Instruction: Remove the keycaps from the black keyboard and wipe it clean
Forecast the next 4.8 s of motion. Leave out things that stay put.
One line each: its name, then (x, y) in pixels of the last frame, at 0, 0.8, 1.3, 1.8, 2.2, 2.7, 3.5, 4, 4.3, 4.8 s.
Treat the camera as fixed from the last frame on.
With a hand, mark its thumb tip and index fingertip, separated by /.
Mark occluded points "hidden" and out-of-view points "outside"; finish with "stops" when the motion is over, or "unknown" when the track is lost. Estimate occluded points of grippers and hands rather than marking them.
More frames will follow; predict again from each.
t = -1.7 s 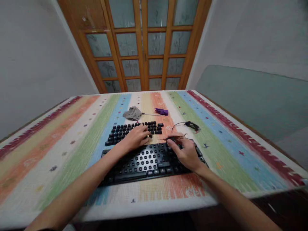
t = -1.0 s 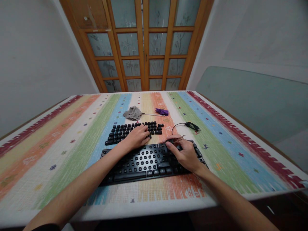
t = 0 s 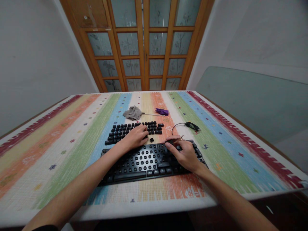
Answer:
thin metal prying tool: (173, 141) (173, 141) (173, 142) (172, 142) (173, 142) (172, 142) (186, 136) (181, 139) stops
left hand: (147, 138)/(146, 138) (151, 140)/(151, 140) (152, 138)/(152, 140) (151, 139)/(152, 140) (150, 138)/(150, 138) (149, 137)/(149, 137) (146, 140)/(146, 138) (144, 133)/(145, 133) (146, 133)/(145, 134) (147, 132)/(145, 134)
right hand: (167, 144)/(165, 143) (167, 145)/(165, 144) (166, 145)/(165, 144) (166, 145)/(165, 144) (166, 145)/(165, 143) (166, 145)/(165, 143) (180, 137)/(175, 142) (176, 138)/(175, 145) stops

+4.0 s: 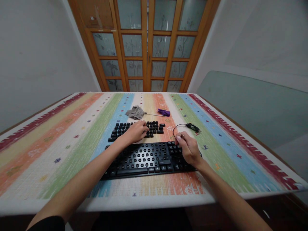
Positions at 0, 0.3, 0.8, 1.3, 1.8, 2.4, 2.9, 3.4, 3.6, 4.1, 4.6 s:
thin metal prying tool: (183, 137) (182, 137) (181, 137) (180, 137) (173, 141) (172, 160) (170, 159) hidden hidden hidden hidden
long black keycap: (165, 162) (165, 162) (165, 162) (165, 162) (165, 162) (165, 162) (165, 162) (165, 161) (165, 160) (165, 159) (161, 151)
left hand: (146, 131)/(148, 132) (148, 131)/(147, 132) (149, 131)/(147, 132) (148, 131)/(146, 132) (146, 132)/(146, 133) (162, 165)/(160, 165) (162, 165)/(159, 164) (162, 165)/(160, 162) (162, 165)/(159, 163) (162, 165)/(160, 163) (159, 154)/(158, 152)
right hand: (178, 137)/(177, 144) (178, 137)/(177, 144) (178, 138)/(177, 144) (176, 138)/(176, 144) (171, 142)/(171, 143) (170, 165)/(168, 163) (171, 162)/(170, 162) (171, 162)/(170, 161) (171, 161)/(170, 161) (172, 161)/(170, 160) (167, 153)/(165, 152)

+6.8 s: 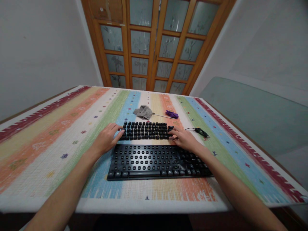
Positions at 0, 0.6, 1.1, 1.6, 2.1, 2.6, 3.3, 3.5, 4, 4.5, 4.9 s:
black keyboard: (161, 161) (161, 161) (161, 160) (163, 166) (165, 167) stops
thin metal prying tool: hidden hidden hidden hidden (167, 155) (131, 168) (125, 166) (123, 172) (120, 173) (121, 177) (124, 176)
left hand: (124, 132)/(123, 132) (128, 140)/(126, 143) (123, 146)/(123, 147) (119, 157)/(120, 153) (118, 189)/(120, 156) (112, 186)/(114, 181) (111, 188)/(115, 182) (112, 190)/(115, 183) (110, 187)/(113, 182) stops
right hand: (172, 137)/(169, 135) (178, 149)/(177, 149) (179, 149)/(177, 149) (180, 153)/(178, 150) (161, 160)/(159, 164) (119, 176)/(121, 179) (114, 176)/(120, 183) (107, 187)/(107, 182) (107, 181)/(110, 179) (106, 193)/(116, 183) (113, 189)/(117, 184)

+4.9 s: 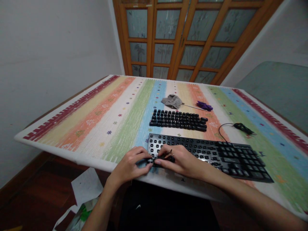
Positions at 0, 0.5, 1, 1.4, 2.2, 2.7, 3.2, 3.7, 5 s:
thin metal prying tool: (166, 155) (160, 156) (151, 144) (152, 141) (170, 145) (182, 139) (180, 146) (176, 149) (166, 152)
small black keycap: (150, 161) (150, 161) (148, 159) (147, 158) (155, 151) (151, 128) stops
left hand: (150, 163)/(153, 160) (147, 163)/(151, 160) (150, 163)/(152, 158) (149, 162)/(151, 160) (153, 153)/(157, 152) (149, 130)/(151, 130) (149, 129)/(149, 131) (150, 128)/(150, 130) (156, 165)/(156, 163)
right hand: (158, 163)/(159, 161) (152, 165)/(153, 161) (145, 152)/(147, 151) (145, 144)/(149, 148) (161, 152)/(159, 150) (174, 143)/(172, 143) (172, 152)/(170, 150) (168, 157)/(166, 155) (157, 164)/(158, 160)

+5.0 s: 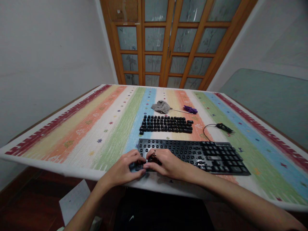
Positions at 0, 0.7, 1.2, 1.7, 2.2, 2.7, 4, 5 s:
thin metal prying tool: (153, 155) (146, 150) (149, 145) (169, 143) (173, 143) (170, 148) (170, 153) (157, 155)
small black keycap: (144, 165) (144, 164) (144, 164) (146, 152) (149, 133) stops
left hand: (144, 169)/(145, 167) (144, 168)/(144, 165) (144, 166)/(145, 164) (145, 154)/(145, 152) (148, 135)/(148, 132) (146, 134)/(147, 132) (145, 134)/(147, 133) (151, 168)/(152, 166)
right hand: (144, 167)/(146, 164) (140, 158)/(143, 157) (143, 149)/(145, 152) (158, 148)/(157, 149) (163, 146)/(162, 147) (161, 154)/(159, 154) (161, 159)/(160, 160) (151, 165)/(152, 162)

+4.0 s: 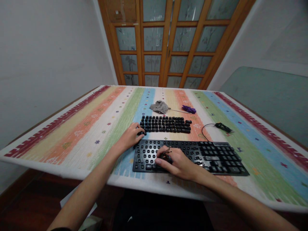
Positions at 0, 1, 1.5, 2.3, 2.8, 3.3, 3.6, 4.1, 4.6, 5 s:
thin metal prying tool: (166, 153) (153, 156) (150, 160) (153, 144) (171, 141) (178, 146) (180, 148) (179, 148) (188, 143) (190, 144)
small black keycap: (149, 167) hidden hidden (148, 165) (148, 154) (150, 133) stops
left hand: (143, 135)/(145, 133) (147, 169)/(149, 167) (147, 169)/(147, 168) (147, 168)/(149, 164) (145, 156)/(147, 154) (149, 134)/(150, 132) (149, 134)/(148, 133) (147, 134)/(147, 132) (145, 134)/(146, 134) (145, 134)/(145, 134)
right hand: (156, 160)/(157, 160) (147, 166)/(148, 163) (144, 170)/(147, 167) (147, 148)/(150, 153) (162, 145)/(161, 148) (169, 150)/(167, 151) (171, 151)/(169, 153) (170, 152)/(168, 154) (178, 147)/(176, 151) (181, 148)/(179, 149)

